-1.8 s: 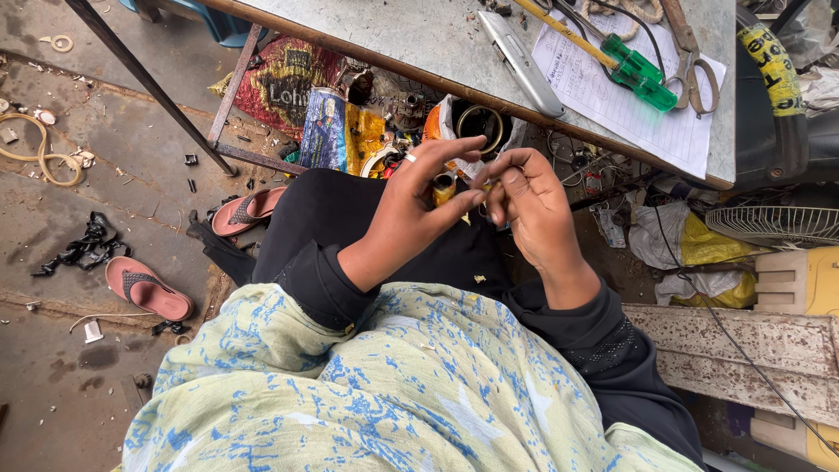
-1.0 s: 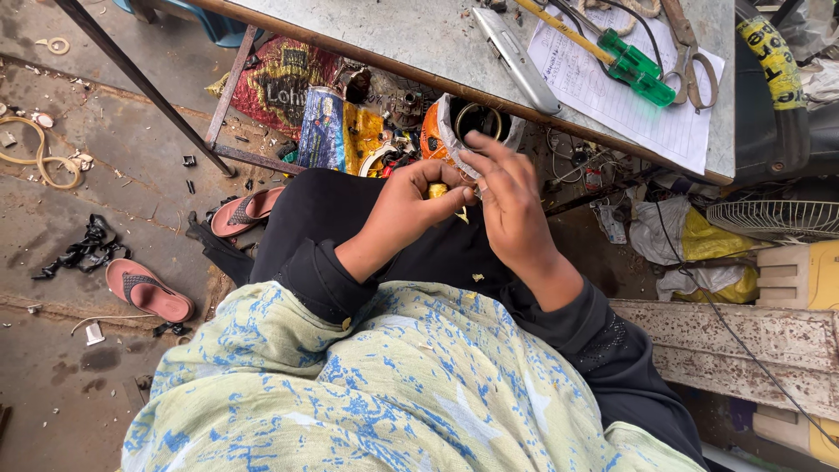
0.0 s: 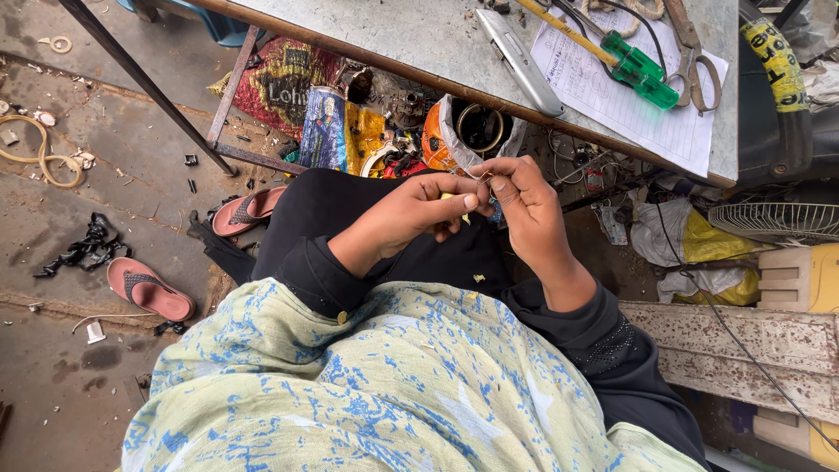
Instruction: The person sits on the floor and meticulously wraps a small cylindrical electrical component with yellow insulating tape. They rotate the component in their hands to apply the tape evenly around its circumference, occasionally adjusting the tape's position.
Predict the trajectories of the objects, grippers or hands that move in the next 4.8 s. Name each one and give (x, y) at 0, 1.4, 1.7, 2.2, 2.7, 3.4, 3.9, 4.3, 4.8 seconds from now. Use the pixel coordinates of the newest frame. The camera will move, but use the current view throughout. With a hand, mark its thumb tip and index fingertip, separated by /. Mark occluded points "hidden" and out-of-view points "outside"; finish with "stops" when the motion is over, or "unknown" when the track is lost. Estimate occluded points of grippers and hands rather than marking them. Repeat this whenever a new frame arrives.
small cylindrical component with yellow tape: (448, 198) (403, 154) (345, 87) (362, 49) (389, 77) (482, 182) (510, 233) (521, 238) (523, 250)
left hand: (470, 197)/(485, 200) (421, 148)/(432, 147) (327, 68)/(354, 41) (366, 67)/(356, 28) (389, 103)/(380, 60) (470, 200)/(487, 141) (502, 246)/(523, 207) (507, 248)/(529, 207) (518, 253)/(549, 229)
right hand: (497, 178)/(480, 171) (515, 183)/(520, 189) (539, 184)/(529, 175) outside/(600, 21) outside (492, 214)/(515, 174) (507, 263)/(528, 250) (546, 251)/(550, 237) (534, 252)/(548, 243)

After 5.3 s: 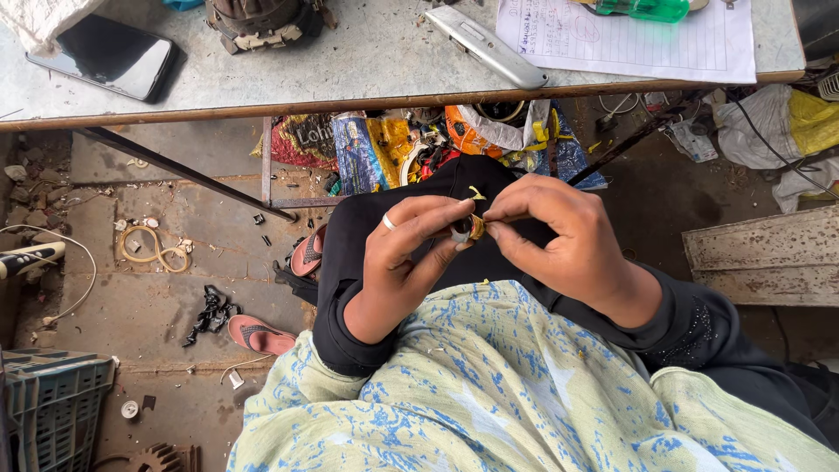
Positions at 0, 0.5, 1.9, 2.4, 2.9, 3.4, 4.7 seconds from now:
left hand: (459, 240)/(465, 206) (463, 242)/(473, 212) (464, 242)/(438, 213) (479, 254)/(453, 226) (473, 245)/(447, 216) (472, 240)/(452, 221) (462, 248)/(448, 231)
right hand: (496, 226)/(497, 214) (488, 232)/(490, 219) (480, 237)/(493, 224) (485, 242)/(489, 226) (485, 227)/(486, 213) (488, 230)/(494, 219) (478, 240)/(485, 230)

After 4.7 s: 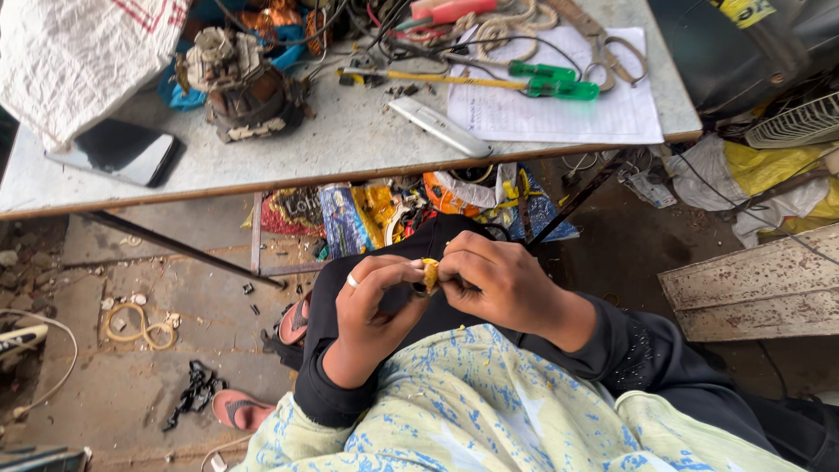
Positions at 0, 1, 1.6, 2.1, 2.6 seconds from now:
small cylindrical component with yellow tape: (427, 275) (422, 272) (402, 265) (416, 257) (413, 268)
left hand: (429, 289)/(413, 273) (425, 289)/(405, 267) (413, 277)/(382, 264) (430, 271)/(400, 261) (430, 283)/(397, 262)
right hand: (442, 281)/(445, 271) (439, 276)/(447, 267) (429, 293)/(430, 246) (432, 268)/(425, 246) (430, 275)/(425, 257)

